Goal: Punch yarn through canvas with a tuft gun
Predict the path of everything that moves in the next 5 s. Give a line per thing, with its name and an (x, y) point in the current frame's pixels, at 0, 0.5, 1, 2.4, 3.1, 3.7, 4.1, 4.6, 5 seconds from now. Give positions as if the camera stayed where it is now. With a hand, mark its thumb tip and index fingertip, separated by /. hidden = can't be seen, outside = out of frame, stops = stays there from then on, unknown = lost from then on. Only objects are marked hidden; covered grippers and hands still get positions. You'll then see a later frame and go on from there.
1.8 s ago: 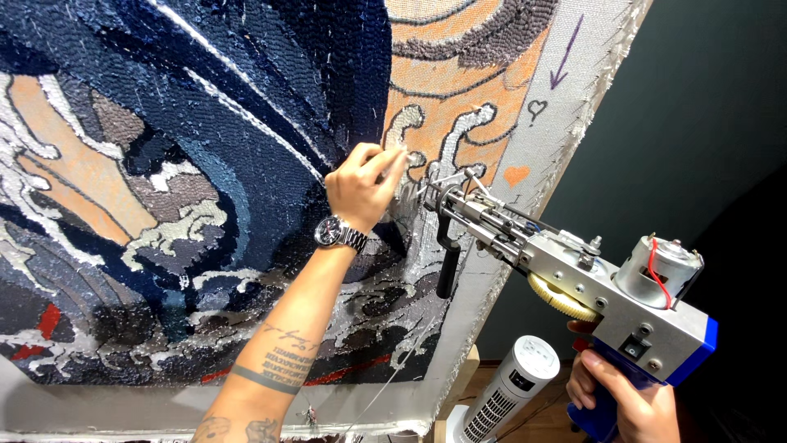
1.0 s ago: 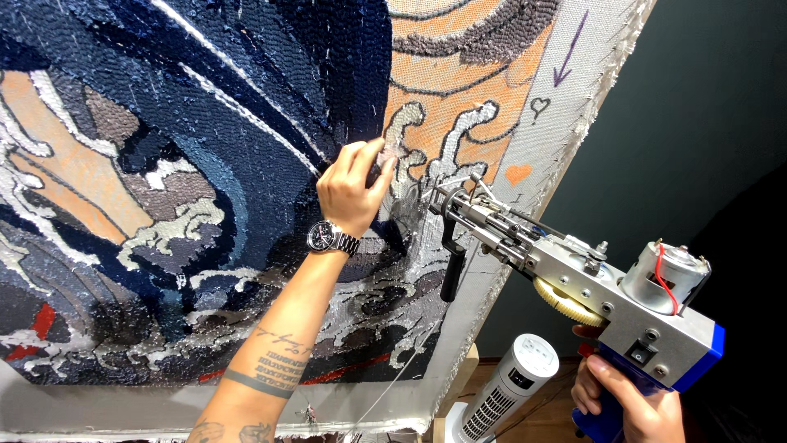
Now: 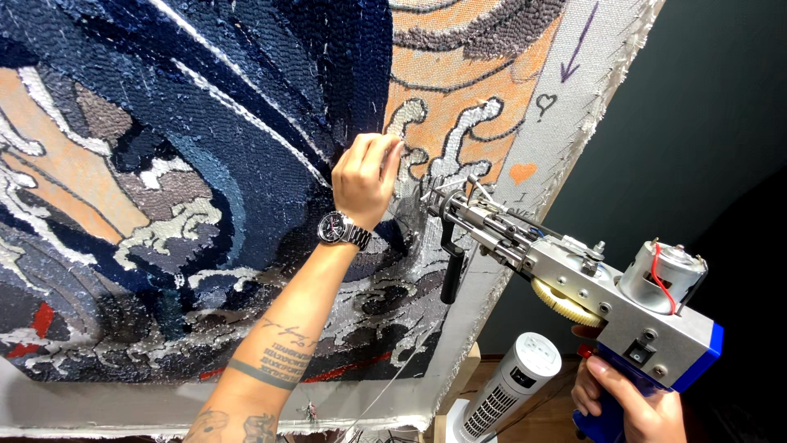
silver and blue tufting gun: (594, 289) (596, 292) (591, 296) (591, 298) (596, 296) (577, 296) (565, 298) (596, 310) (603, 312)
left hand: (403, 146)/(396, 141) (386, 161)/(385, 162) (397, 154)/(395, 152) (403, 143)/(396, 137) (404, 165)/(394, 148) (449, 290)/(446, 285) (432, 283)/(427, 287) (389, 181)/(381, 173) (401, 184)/(389, 176)
right hand: (592, 360)/(573, 330) (595, 360)/(577, 330) (594, 365)/(574, 332) (594, 368)/(575, 335) (599, 367)/(577, 335) (584, 364)/(555, 340) (572, 366)/(558, 352) (598, 383)/(577, 366) (606, 389)/(589, 363)

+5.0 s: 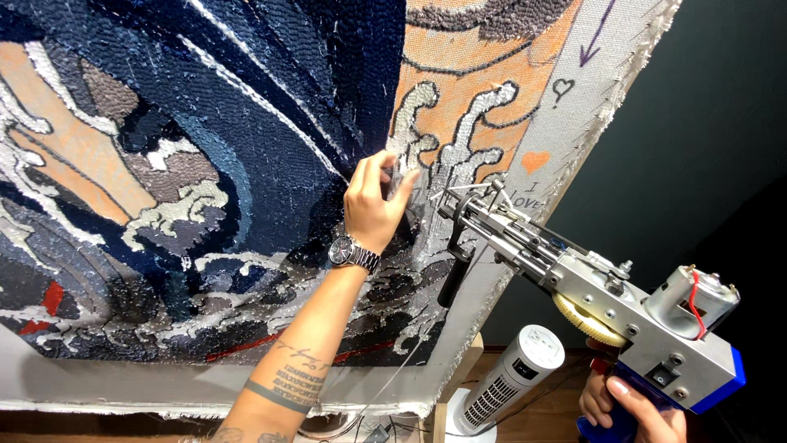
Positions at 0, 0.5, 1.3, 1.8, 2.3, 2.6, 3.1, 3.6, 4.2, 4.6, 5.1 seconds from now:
silver and blue tufting gun: (614, 308) (610, 308) (581, 305) (586, 314) (589, 321) (586, 323) (587, 337) (554, 329) (553, 326) (549, 318) (547, 301)
left hand: (411, 172)/(398, 164) (403, 184)/(403, 179) (443, 300)/(435, 286) (445, 301)/(442, 301) (439, 309)/(422, 319) (436, 311)/(421, 320) (460, 305)/(468, 297) (434, 286)/(440, 280) (433, 286)/(441, 285) (431, 277)/(425, 298) (428, 264)/(433, 259)
right hand: (613, 385)/(597, 359) (611, 382)/(616, 384) (587, 379)/(577, 360) (590, 388)/(587, 395) (595, 399)/(585, 370) (597, 400)/(577, 377) (599, 413)/(588, 396) (551, 383)/(553, 403) (545, 378)/(543, 383) (539, 380)/(533, 396) (541, 364)/(531, 353)

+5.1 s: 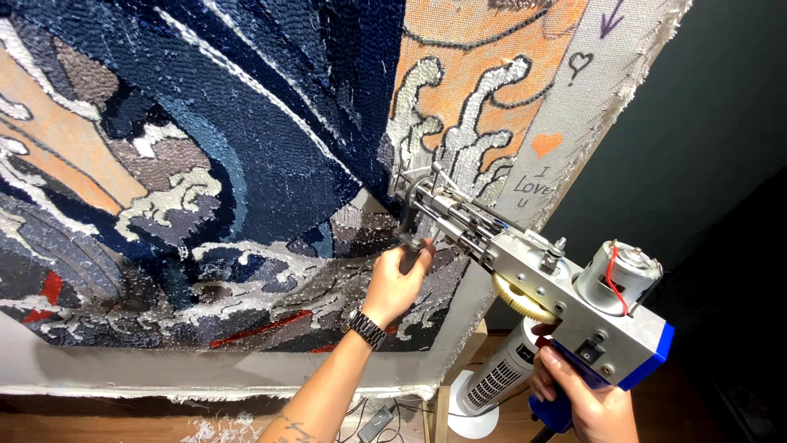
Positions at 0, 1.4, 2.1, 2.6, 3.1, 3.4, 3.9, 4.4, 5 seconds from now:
silver and blue tufting gun: (552, 288) (532, 260) (524, 255) (528, 247) (538, 247) (532, 244) (536, 239) (545, 235) (590, 263)
left hand: (429, 250)/(435, 244) (426, 229)/(415, 252) (414, 228)/(418, 224) (416, 224)/(419, 223) (416, 229)/(419, 224) (415, 226)/(420, 222) (415, 217)/(419, 217) (423, 214)/(417, 229) (454, 237)/(450, 247)
right hand: (545, 353)/(535, 341) (523, 325)/(514, 309) (517, 313)/(522, 316) (522, 306)/(516, 301) (530, 306)/(515, 293) (525, 306)/(515, 300) (527, 300)/(517, 296) (534, 293)/(521, 282) (579, 325)/(557, 307)

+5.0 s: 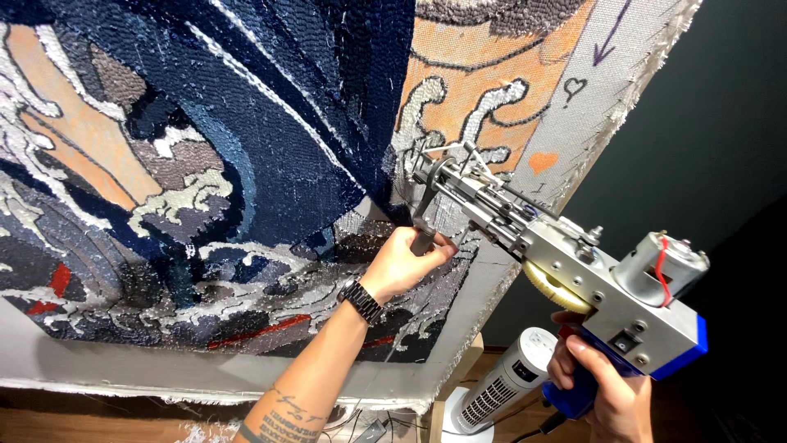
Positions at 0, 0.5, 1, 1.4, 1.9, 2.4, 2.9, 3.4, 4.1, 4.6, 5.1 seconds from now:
silver and blue tufting gun: (584, 278) (568, 279) (552, 273) (535, 262) (528, 258) (534, 255) (537, 252) (544, 239) (579, 268) (590, 272) (626, 282)
left hand: (453, 247)/(450, 257) (450, 262)/(449, 266) (442, 258)/(444, 263) (432, 243)/(440, 249) (426, 233)/(435, 236) (428, 233)/(435, 232) (428, 230)/(433, 230) (431, 216)/(428, 236) (460, 249)/(461, 251) (462, 245)/(466, 250) (488, 277)/(483, 282)
right hand: (572, 337)/(551, 319) (566, 344)/(546, 327) (550, 337)/(533, 323) (530, 326)/(520, 313) (522, 321)/(516, 313) (527, 315)/(513, 304) (530, 314)/(518, 310) (534, 303)/(521, 299) (574, 331)/(552, 312) (583, 338)/(566, 318) (633, 369)/(603, 338)

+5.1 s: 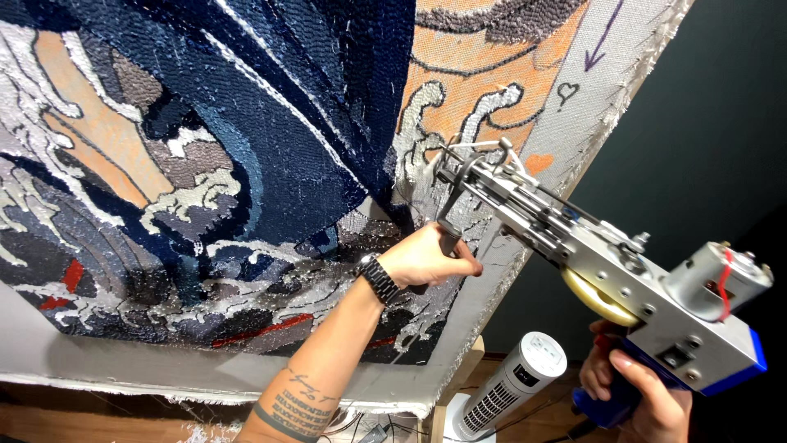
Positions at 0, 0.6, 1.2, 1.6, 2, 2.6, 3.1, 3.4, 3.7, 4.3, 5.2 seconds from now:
silver and blue tufting gun: (609, 273) (584, 277) (559, 266) (547, 261) (528, 243) (525, 239) (532, 227) (541, 226) (543, 228) (581, 265) (544, 258)
left hand: (479, 269)/(474, 274) (461, 261)/(457, 274) (441, 265)/(439, 271) (451, 255)/(431, 263) (445, 232)/(447, 229) (440, 223)/(443, 218) (441, 212)/(443, 211) (432, 224)/(447, 218) (437, 223)/(439, 228) (455, 249)/(455, 259) (451, 247)/(439, 253)
right hand: (615, 356)/(588, 328) (585, 344)/(563, 326) (565, 332)/(543, 318) (548, 324)/(533, 311) (526, 302)/(518, 295) (523, 299)/(515, 298) (527, 290)/(519, 288) (537, 290)/(548, 293) (541, 293)/(538, 288) (580, 333)/(564, 313) (545, 325)/(537, 313)

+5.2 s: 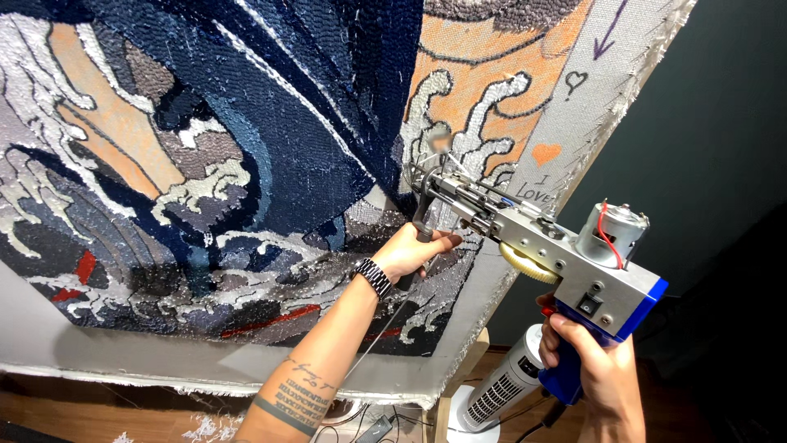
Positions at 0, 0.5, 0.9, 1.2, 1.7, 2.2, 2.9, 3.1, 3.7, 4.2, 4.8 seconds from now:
silver and blue tufting gun: (553, 250) (537, 237) (537, 240) (537, 234) (540, 232) (543, 226) (569, 236) (590, 247) (594, 269) (565, 273) (546, 261)
left hand: (460, 239)/(447, 245) (450, 225)/(436, 236) (441, 220)/(435, 232) (446, 215)/(437, 229) (451, 219)/(455, 220) (450, 211)/(454, 213) (455, 226)/(463, 231) (463, 220)/(470, 232) (465, 255)/(467, 260) (460, 255)/(453, 268) (451, 250)/(446, 263)
right hand: (554, 315)/(546, 305) (534, 299)/(530, 290) (535, 302)/(525, 296) (536, 297)/(530, 293) (538, 297)/(531, 292) (539, 295)/(531, 286) (568, 306)/(546, 283) (588, 318)/(560, 289) (601, 344)/(574, 312) (574, 342)/(549, 316) (559, 329)/(547, 301)

